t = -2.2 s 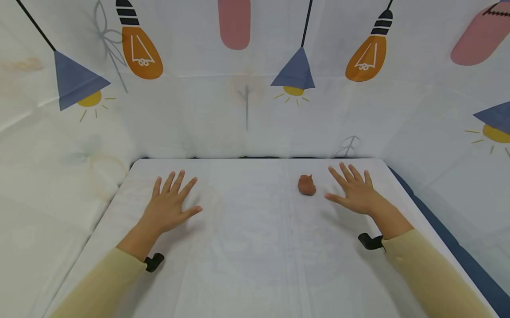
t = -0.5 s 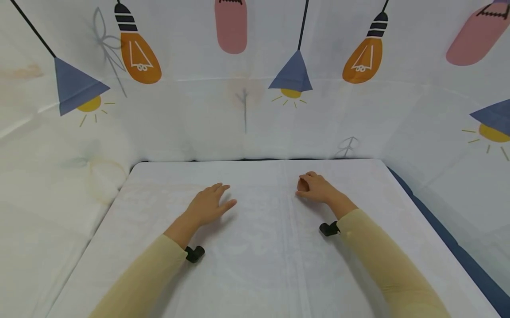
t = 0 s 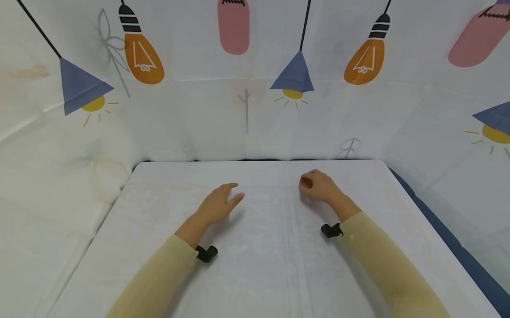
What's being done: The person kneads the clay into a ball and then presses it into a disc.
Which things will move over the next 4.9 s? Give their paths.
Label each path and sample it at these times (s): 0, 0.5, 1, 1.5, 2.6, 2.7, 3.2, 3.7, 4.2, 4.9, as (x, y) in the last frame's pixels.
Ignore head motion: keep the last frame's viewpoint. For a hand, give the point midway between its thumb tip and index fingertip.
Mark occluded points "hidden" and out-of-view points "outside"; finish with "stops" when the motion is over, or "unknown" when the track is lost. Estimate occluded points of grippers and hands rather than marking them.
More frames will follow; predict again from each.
brown lump of clay: (307, 183) (303, 177) (286, 175) (267, 188) (258, 200) (259, 200) (259, 199) (258, 198) (265, 200) (262, 201)
left hand: (240, 190) (251, 185) (256, 174) (254, 171) (249, 171) (251, 172) (253, 172) (246, 168) (257, 172) (252, 167)
right hand: (304, 182) (300, 177) (283, 174) (264, 187) (283, 162) (285, 158) (265, 163) (266, 172) (275, 158) (268, 170)

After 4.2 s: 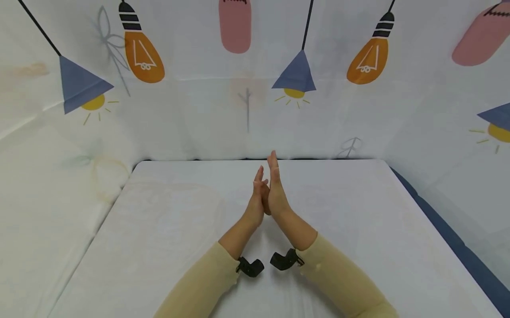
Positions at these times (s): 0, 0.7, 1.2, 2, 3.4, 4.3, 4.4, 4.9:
left hand: (258, 173) (253, 168) (255, 170) (258, 170) (262, 174) (249, 172) (245, 168) (251, 167)
right hand: (276, 159) (269, 171) (270, 168) (266, 165) (281, 153) (261, 167) (260, 168) (268, 167)

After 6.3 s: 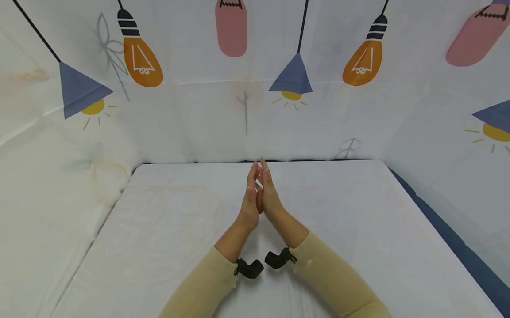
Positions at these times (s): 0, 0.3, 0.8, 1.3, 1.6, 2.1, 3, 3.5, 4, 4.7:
left hand: (251, 175) (250, 171) (247, 168) (259, 175) (261, 176) (255, 176) (246, 169) (257, 176) (263, 179) (253, 176)
right hand: (265, 162) (261, 166) (262, 169) (272, 160) (275, 155) (264, 161) (258, 169) (271, 160) (276, 153) (264, 165)

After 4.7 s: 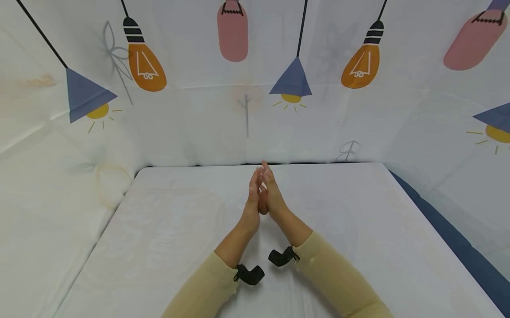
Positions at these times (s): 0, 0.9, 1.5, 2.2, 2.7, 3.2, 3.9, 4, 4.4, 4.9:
left hand: (254, 177) (252, 176) (264, 184) (253, 175) (252, 172) (262, 180) (265, 182) (264, 182) (254, 176) (254, 175)
right hand: (264, 166) (265, 168) (273, 159) (259, 172) (263, 170) (273, 161) (275, 161) (271, 163) (261, 171) (263, 170)

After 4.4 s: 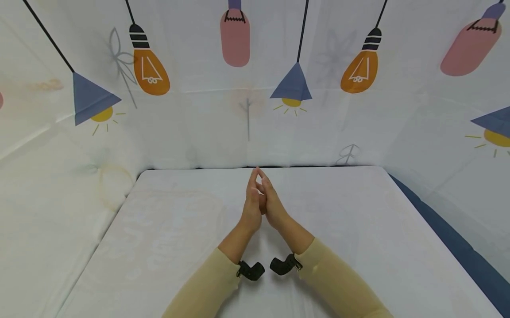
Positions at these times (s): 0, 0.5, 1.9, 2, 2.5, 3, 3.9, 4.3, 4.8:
right hand: (262, 173) (264, 172) (264, 172) (262, 174) (261, 174) (272, 164) (268, 168) (260, 176) (263, 175)

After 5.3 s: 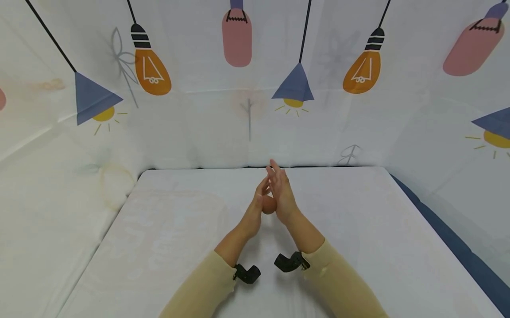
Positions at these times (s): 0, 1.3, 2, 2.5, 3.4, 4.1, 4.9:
left hand: (265, 185) (254, 177) (263, 184) (261, 183) (258, 181) (266, 188) (255, 180)
right hand: (277, 164) (261, 178) (273, 165) (268, 169) (264, 174) (276, 162) (261, 178)

